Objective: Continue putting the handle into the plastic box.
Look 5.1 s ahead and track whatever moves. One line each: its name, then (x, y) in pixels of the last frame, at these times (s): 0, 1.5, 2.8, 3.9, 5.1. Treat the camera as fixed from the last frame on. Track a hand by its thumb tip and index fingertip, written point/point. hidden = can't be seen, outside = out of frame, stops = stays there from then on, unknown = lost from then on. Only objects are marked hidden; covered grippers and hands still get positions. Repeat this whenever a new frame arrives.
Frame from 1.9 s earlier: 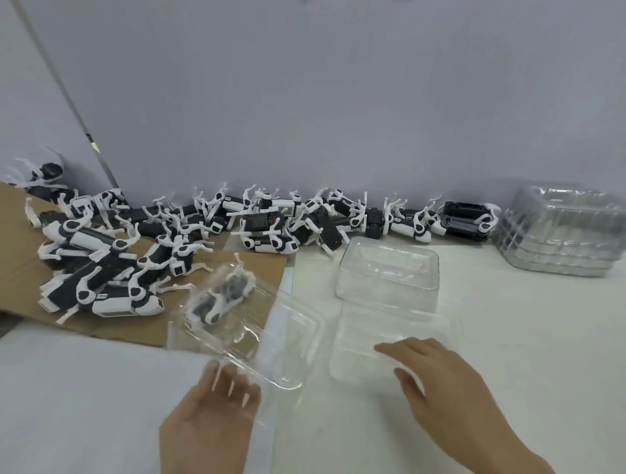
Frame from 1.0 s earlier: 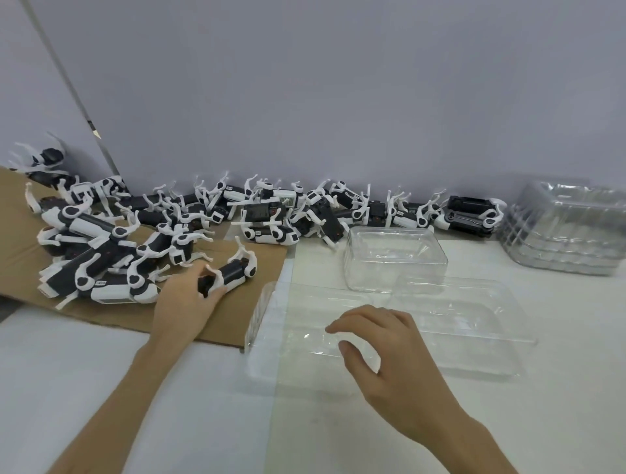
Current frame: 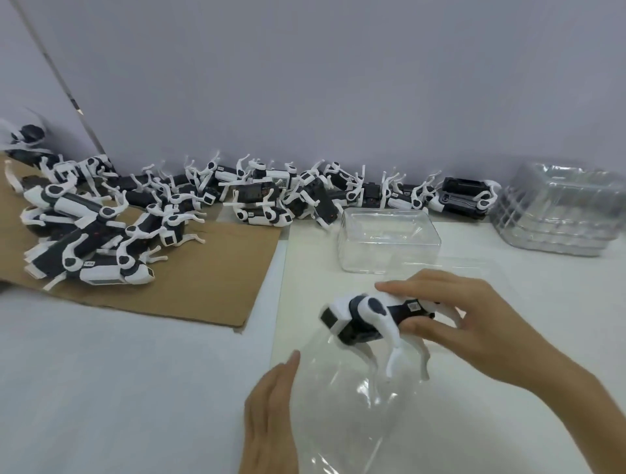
clear plastic tray: (357, 406) (302, 298) (350, 328) (331, 324) (618, 263)
black and white robot dog toy: (379, 317) (317, 316) (348, 320) (326, 307) outside
black and white robot dog toy: (320, 203) (315, 176) (472, 236) (457, 289) hidden
left hand: (292, 348)/(309, 371) (263, 322)/(274, 288) (390, 373)/(390, 302) (308, 349)/(281, 280) (308, 308)/(319, 298)
right hand: (394, 321)/(375, 287) (304, 162)/(332, 148) (466, 253)/(459, 221) (434, 301)/(429, 282) (448, 265)/(443, 239)

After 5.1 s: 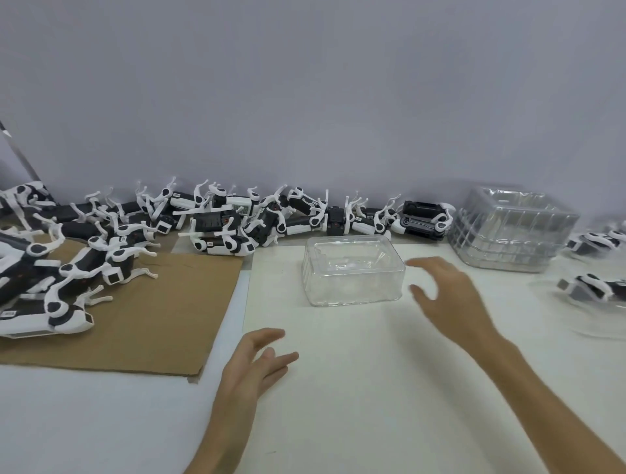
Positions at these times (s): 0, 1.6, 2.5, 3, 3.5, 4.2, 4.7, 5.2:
clear plastic tray: (352, 273) (277, 340) (273, 337) (273, 337) (323, 332) (353, 343) stops
clear plastic tray: (352, 269) (403, 299) (346, 297) (248, 315) (171, 328) (215, 352) stops
clear plastic tray: (352, 266) (403, 294) (361, 301) (420, 325) (458, 320) stops
black and white robot dog toy: (221, 244) (221, 244) (221, 244) (221, 244) (221, 244) (221, 244) (217, 239) (227, 192)
black and white robot dog toy: (298, 225) (298, 225) (298, 225) (298, 225) (298, 225) (298, 225) (298, 220) (341, 209)
left hand: (271, 349)/(283, 337) (235, 339)/(230, 380) (368, 317)/(347, 340) unknown
right hand: (413, 292)/(406, 266) (397, 314)/(393, 303) (391, 277)/(382, 267) (408, 344)/(402, 312) (340, 357)/(331, 341) (345, 263)/(340, 241) (289, 233)/(289, 210) (320, 216)/(326, 213)

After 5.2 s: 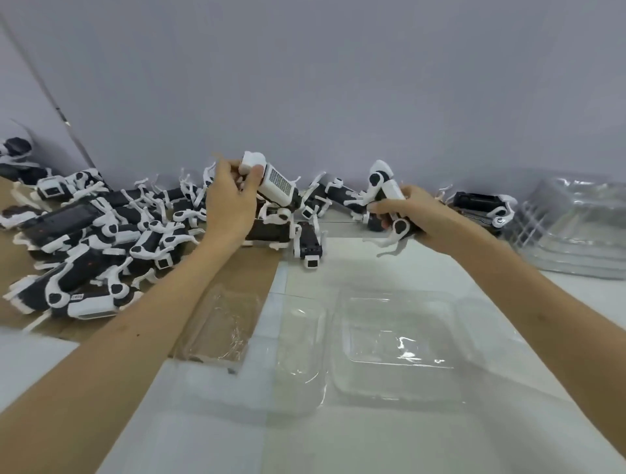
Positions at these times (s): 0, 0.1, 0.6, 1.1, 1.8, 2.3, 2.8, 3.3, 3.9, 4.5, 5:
clear plastic tray: (254, 347) (254, 347) (254, 347) (254, 347) (254, 347) (254, 347) (254, 347) (254, 347) (254, 347) (259, 338) (264, 336)
clear plastic tray: (518, 342) (518, 342) (518, 342) (518, 342) (518, 342) (518, 342) (518, 342) (518, 342) (518, 342) (518, 342) (593, 362)
black and white robot dog toy: (269, 181) (261, 171) (234, 237) (263, 290) (271, 341) (270, 340) (264, 326) (258, 318) (258, 318) (268, 326) (277, 325)
black and white robot dog toy: (391, 200) (389, 207) (394, 325) (397, 306) (409, 298) (399, 330) (386, 323) (388, 323) (400, 328) stops
black and white robot dog toy: (309, 242) (309, 242) (309, 242) (309, 242) (309, 242) (309, 242) (309, 242) (316, 228) (506, 228) (554, 325) (571, 337)
left hand: (258, 165)/(249, 167) (245, 152)/(234, 160) (175, 194)/(205, 212) (221, 245)/(224, 269) (281, 339)/(292, 328) (280, 368)/(284, 308) (287, 339)/(288, 335) (336, 230)/(328, 225) (411, 227)/(423, 232) (254, 344)/(244, 303) (243, 335)/(228, 284)
right hand: (367, 208)/(372, 205) (373, 223)/(387, 205) (394, 312)/(386, 313) (399, 295)/(373, 284) (409, 289)/(380, 269) (384, 324)/(364, 318) (359, 319)/(349, 275) (362, 303)/(350, 274) (504, 248)/(515, 199) (550, 338)/(526, 301) (526, 341)/(515, 307)

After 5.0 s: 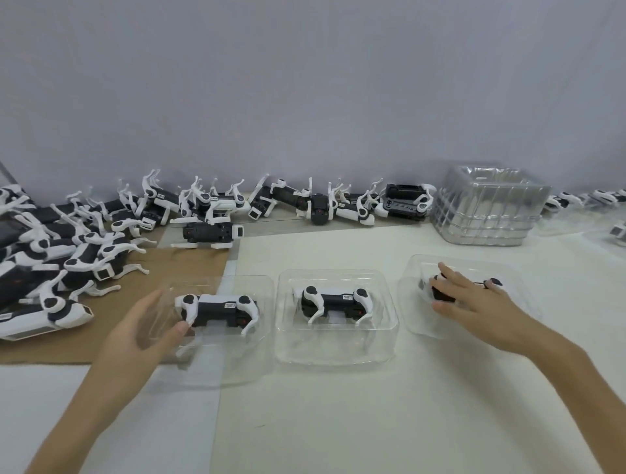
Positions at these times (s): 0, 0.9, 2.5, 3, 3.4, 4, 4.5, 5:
clear plastic tray: (210, 327) (440, 309) hidden (509, 261) stops
clear plastic tray: (468, 301) (614, 281) hidden hidden hidden hidden hidden hidden
black and white robot dog toy: (217, 311) (444, 293) hidden (525, 262) stops
black and white robot dog toy: (465, 289) (621, 269) hidden hidden hidden hidden hidden hidden
stack of clear plastic trays: (494, 191) (494, 191) (459, 188) (367, 194) (304, 275) (243, 288) (249, 285) (257, 294)
left hand: (188, 327)/(170, 282) (298, 331)/(299, 290) (266, 350)/(283, 340) (285, 342)/(285, 320) (272, 335)/(256, 313) (258, 319)/(277, 305) (254, 316)/(252, 324) (282, 359)/(284, 335)
right hand: (437, 300)/(429, 274) (359, 328)/(375, 286) (439, 189)/(458, 191) (340, 209)/(364, 199) (314, 303)/(309, 269) (272, 320)/(266, 298) (282, 296)/(287, 289) (296, 324)/(290, 303)

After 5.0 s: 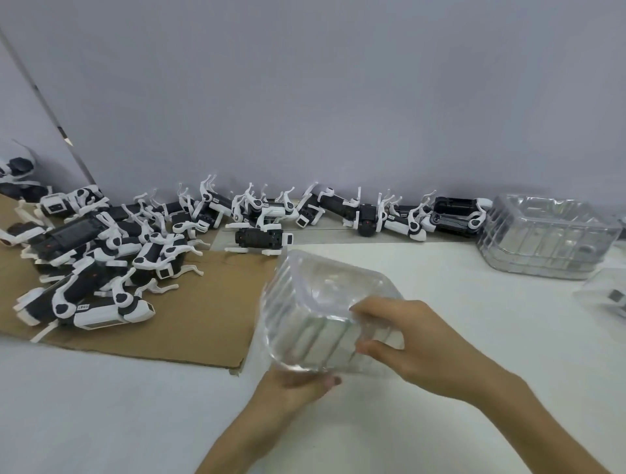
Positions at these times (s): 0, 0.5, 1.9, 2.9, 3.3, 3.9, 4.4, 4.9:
stack of clear plastic trays: (328, 315) (405, 344) (447, 321) (415, 331) (485, 286) (501, 312) (503, 233) (468, 272)
clear plastic tray: hidden hidden (271, 348) (271, 348) (271, 348) (271, 348) (247, 332) (261, 327)
clear plastic tray: hidden hidden hidden hidden (373, 313) (403, 326) stops
left hand: (339, 381)/(338, 353) (312, 348)/(312, 337) (211, 382)/(168, 352) (428, 367)/(421, 377) (358, 340)/(374, 343) (373, 411)/(388, 421) (301, 364)/(317, 320) (288, 252)/(286, 228)
right hand: (355, 344)/(349, 322) (388, 320)/(374, 311) (427, 339)/(430, 337) (428, 317)/(423, 311) (499, 257)/(498, 273) (504, 315)/(504, 306) (487, 248)/(487, 236) (445, 256)/(446, 252)

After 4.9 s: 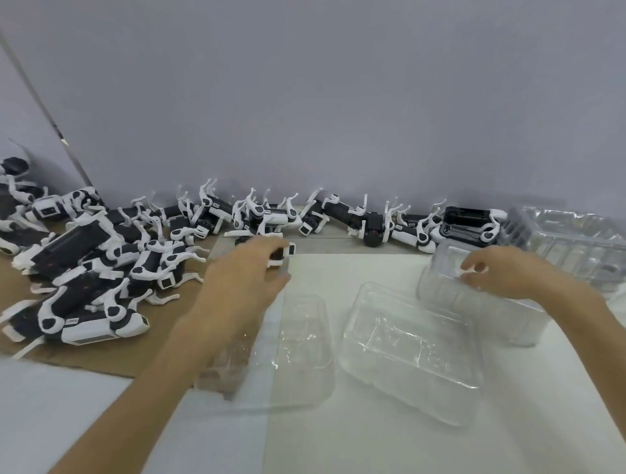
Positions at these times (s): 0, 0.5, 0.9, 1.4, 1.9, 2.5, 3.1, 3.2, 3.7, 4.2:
clear plastic tray: (266, 352) (266, 352) (266, 352) (266, 352) (266, 352) (266, 352) (266, 352) (266, 352) (276, 362) (484, 421)
clear plastic tray: (411, 352) (411, 352) (411, 352) (414, 356) (411, 350) (429, 371) stops
black and white robot dog toy: (264, 248) (291, 214) (389, 229) (400, 321) (426, 349) stops
black and white robot dog toy: (412, 238) (412, 238) (412, 238) (412, 238) (403, 230) (375, 229) (253, 266) (249, 297) (272, 343) (479, 401)
left hand: (289, 268)/(288, 241) (271, 200)/(285, 209) (377, 273)/(372, 260) (371, 351)/(367, 270) (383, 353)/(390, 322) (353, 286)/(337, 205) (206, 228)/(237, 250) (207, 268)/(226, 264) (239, 338)/(252, 313) (394, 379)/(400, 341)
right hand: (458, 274)/(459, 269) (351, 250)/(352, 210) (391, 246)/(387, 207) (396, 332)/(389, 307) (376, 244)/(378, 218) (393, 190)/(387, 214) (257, 280)/(242, 247) (256, 307)/(244, 283) (306, 337)/(310, 300) (401, 448)/(373, 380)

